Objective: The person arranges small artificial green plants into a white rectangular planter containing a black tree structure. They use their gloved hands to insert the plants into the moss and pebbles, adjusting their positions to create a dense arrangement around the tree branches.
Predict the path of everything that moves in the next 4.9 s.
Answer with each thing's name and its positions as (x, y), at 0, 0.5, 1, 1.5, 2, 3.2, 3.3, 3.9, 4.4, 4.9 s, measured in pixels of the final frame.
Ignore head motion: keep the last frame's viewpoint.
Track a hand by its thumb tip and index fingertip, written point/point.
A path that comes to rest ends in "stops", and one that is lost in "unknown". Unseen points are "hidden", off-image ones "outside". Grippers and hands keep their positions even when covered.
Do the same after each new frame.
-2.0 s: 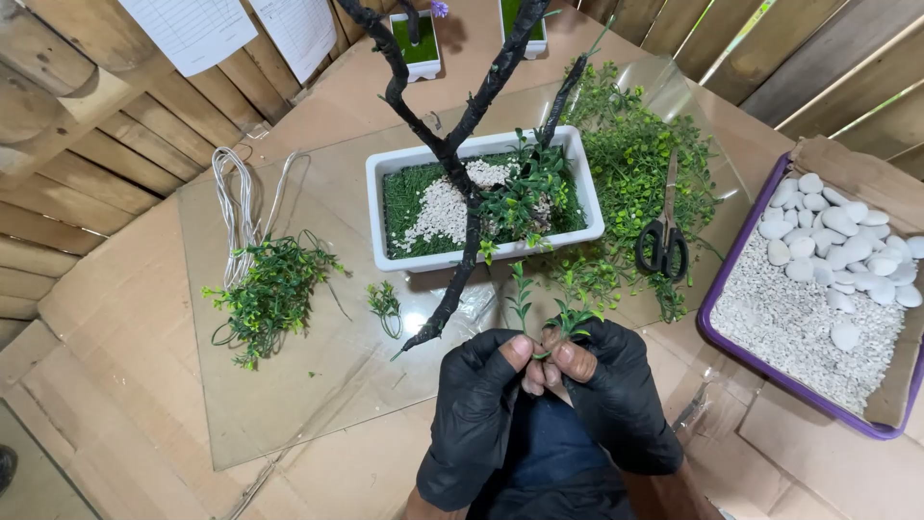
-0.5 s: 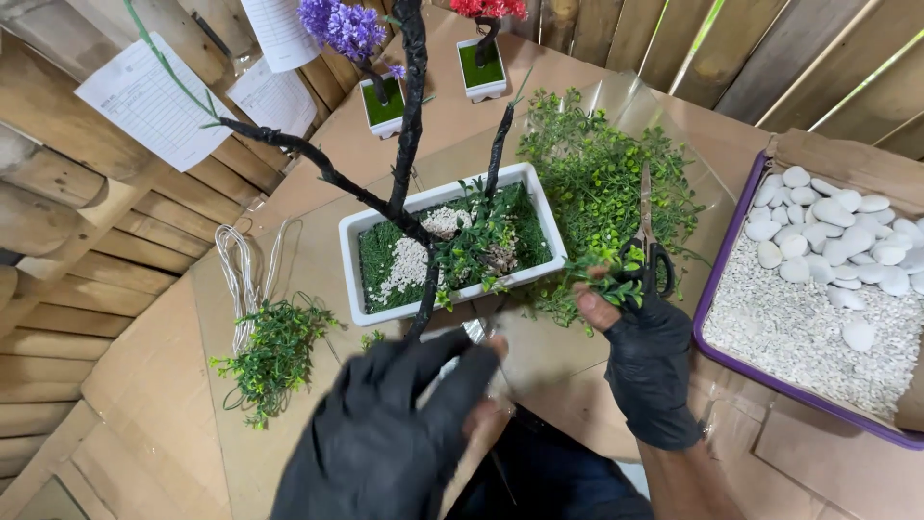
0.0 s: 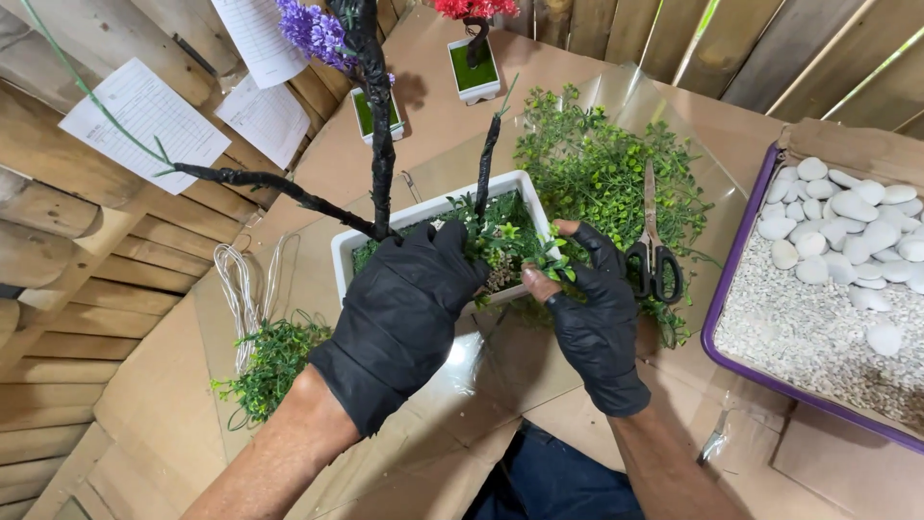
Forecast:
small green artificial sprig: (550, 260) (515, 247) (497, 248) (489, 247) (488, 249) (491, 232) (491, 231) (490, 236) stops
left hand: (465, 274)/(486, 256) (405, 268)/(429, 265) (455, 285)/(451, 263) (457, 276)/(448, 262) (457, 279)/(443, 266) (445, 253)/(435, 220) (447, 252)/(437, 220) (457, 254)/(448, 231) (464, 255)/(456, 238) (464, 259)/(457, 250)
right hand: (532, 270)/(553, 233) (506, 260)/(517, 239) (508, 264)/(504, 240) (488, 253)/(492, 243) (477, 267)/(492, 236) (468, 255)/(484, 238) (467, 254)/(482, 237) (475, 253)/(487, 236) (470, 265)/(483, 242) (470, 257)/(481, 239)

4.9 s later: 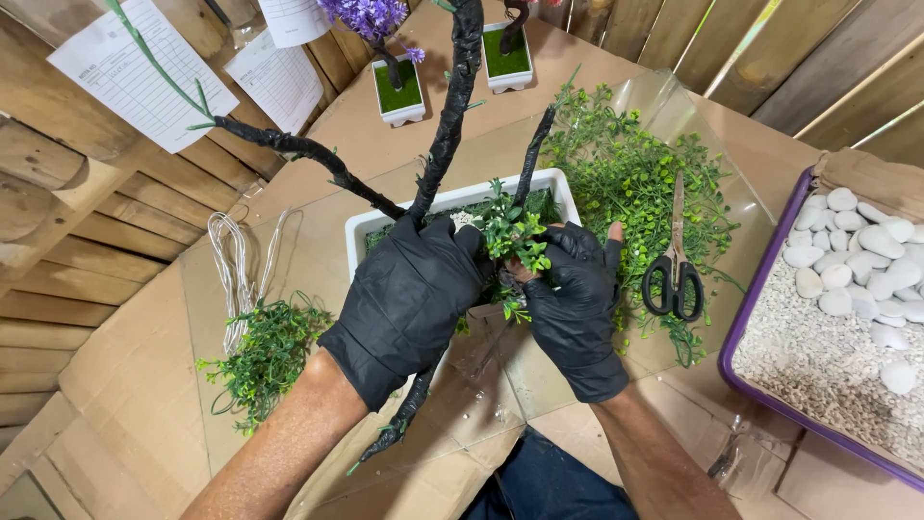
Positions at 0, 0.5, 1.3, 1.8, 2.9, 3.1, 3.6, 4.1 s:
small green artificial sprig: (521, 243) (482, 267) stops
green artificial sprig with lime tips: hidden hidden (379, 366) (402, 373) (484, 401) (500, 392) (516, 401) (594, 335)
left hand: (505, 262)/(494, 250) (418, 342)/(452, 292) (398, 391)/(364, 372) (403, 407)/(393, 389) (460, 451)/(455, 428) (474, 449)/(465, 424) (477, 440)/(470, 423) (342, 404)/(352, 366)
right hand: (502, 258)/(515, 240) (584, 294)/(586, 278) (494, 362)/(502, 369) (501, 370)/(499, 374) (492, 430)/(492, 435) (500, 423)/(500, 433) (500, 432)/(498, 421) (569, 354)/(575, 343)

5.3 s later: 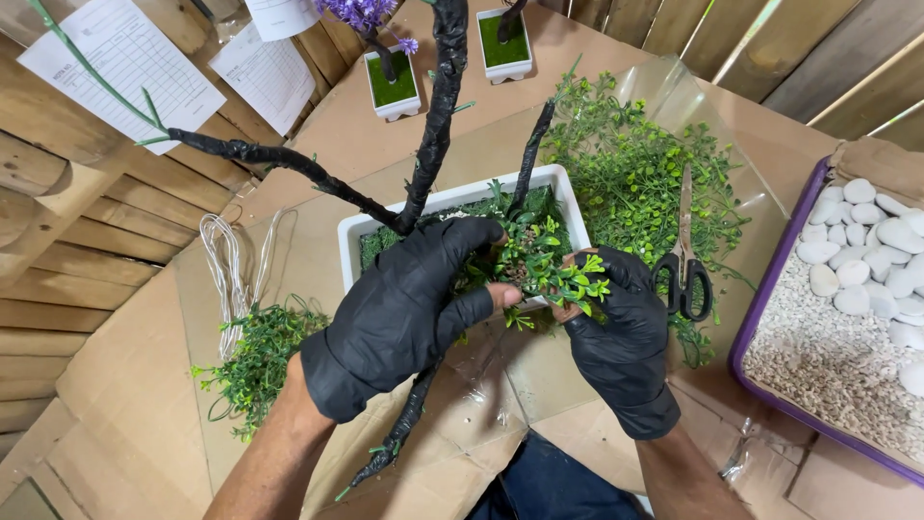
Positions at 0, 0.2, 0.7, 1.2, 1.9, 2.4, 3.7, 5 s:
green artificial sprig with lime tips: (572, 282) (564, 282) (569, 274) (567, 274) (541, 255) (521, 249) (509, 246) (513, 246)
left hand: (509, 296)/(499, 238) (481, 273)/(492, 229) (476, 273)/(485, 260) (474, 273)/(487, 272) (473, 274)/(486, 277) (476, 273)/(481, 284) (488, 274)/(485, 271) (490, 278)/(487, 256)
right hand: (559, 289)/(567, 268) (552, 290)/(559, 270) (548, 283)/(558, 272) (547, 291)/(559, 280) (524, 269)/(532, 259) (528, 258)/(528, 262) (516, 261)/(523, 233) (509, 260)/(516, 245)

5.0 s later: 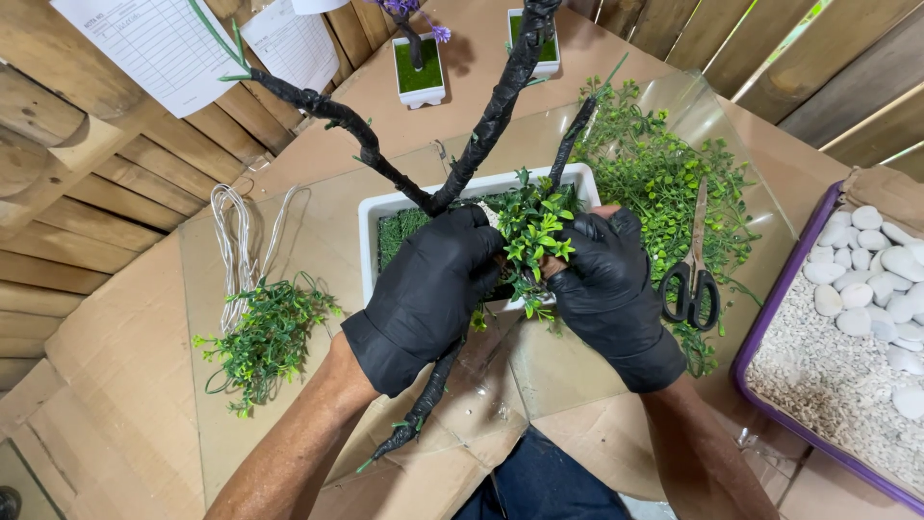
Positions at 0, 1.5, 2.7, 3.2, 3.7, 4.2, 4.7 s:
green artificial sprig with lime tips: (537, 238) (540, 239) (546, 249) (541, 261) stops
small bunch of green artificial sprigs: hidden hidden hidden hidden (277, 315) (277, 315) (296, 324)
left hand: (511, 268)/(510, 247) (527, 278)/(504, 256) (510, 266)/(498, 257) (400, 299)/(412, 269) (324, 402)/(312, 380) (261, 360)/(243, 339) (303, 298)/(299, 259)
right hand: (531, 252)/(540, 238) (540, 252)/(551, 241) (544, 271)/(550, 252) (569, 357)/(570, 353) (503, 360)/(505, 378) (500, 374)/(509, 392) (499, 375)/(509, 391)

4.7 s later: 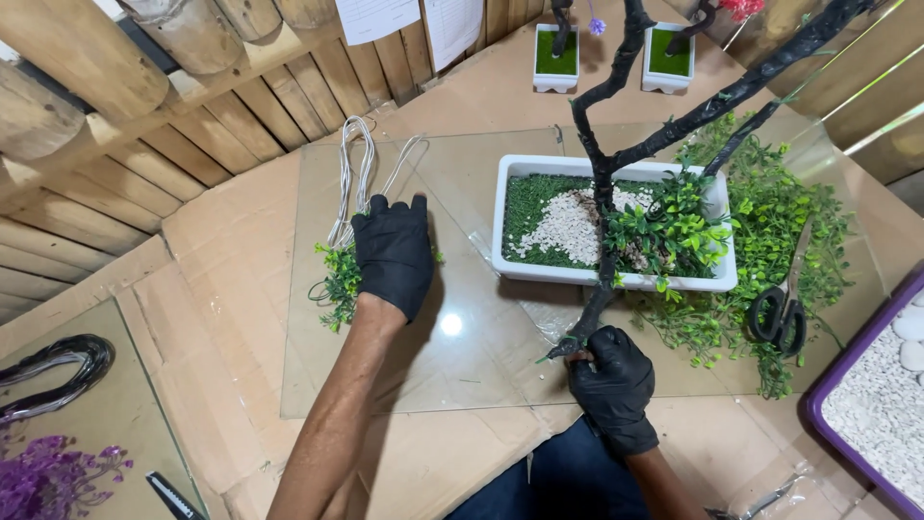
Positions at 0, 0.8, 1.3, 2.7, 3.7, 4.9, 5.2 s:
small bunch of green artificial sprigs: (425, 252) (467, 271) (520, 307) (461, 305) (442, 294) stops
thin green artificial sprig: hidden hidden hidden (555, 308) (532, 311) (516, 309) (518, 308)
left hand: (414, 237)/(418, 200) (447, 255)/(446, 242) (496, 323)/(489, 309) (475, 320)/(491, 308) (522, 324)/(520, 313) (508, 326)/(507, 314) (508, 326)/(506, 314)
right hand: (584, 349)/(594, 364) (581, 352)/(585, 357) (556, 341)/(566, 339) (554, 331)/(565, 314) (540, 328)/(546, 323) (699, 314)/(704, 324) (757, 253)/(759, 243)

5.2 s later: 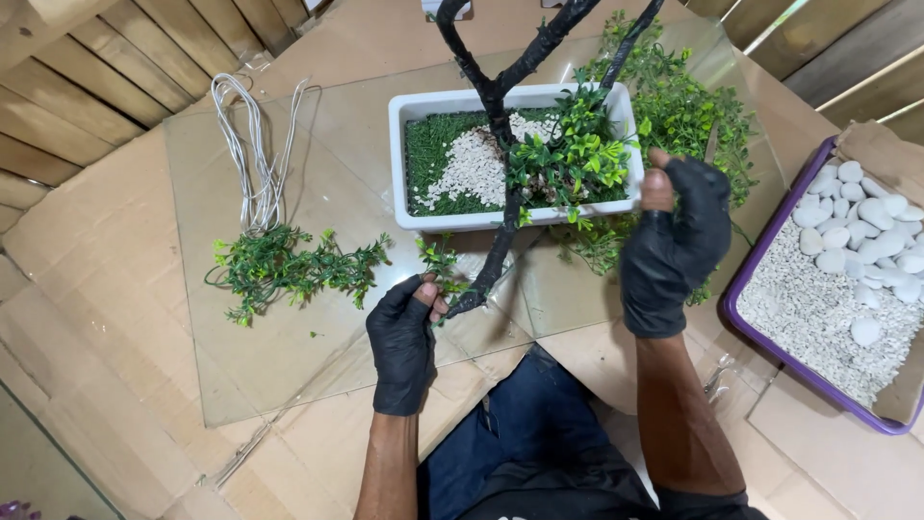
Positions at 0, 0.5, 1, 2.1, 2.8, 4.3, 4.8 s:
thin green artificial sprig: (440, 264) (471, 270) (483, 284) (479, 289) (487, 299) (467, 289) (464, 298)
left hand: (433, 285)/(429, 273) (458, 288)/(449, 276) (468, 297)/(461, 284) (472, 303)/(473, 296) (471, 302)/(464, 291) (453, 300)/(451, 296) (477, 305)/(472, 296)
right hand: (659, 166)/(660, 155) (495, 283)/(507, 278) (475, 271)/(491, 277) (488, 302)/(500, 287) (477, 291)/(486, 287) (476, 300)/(491, 299) (465, 316)/(483, 300)

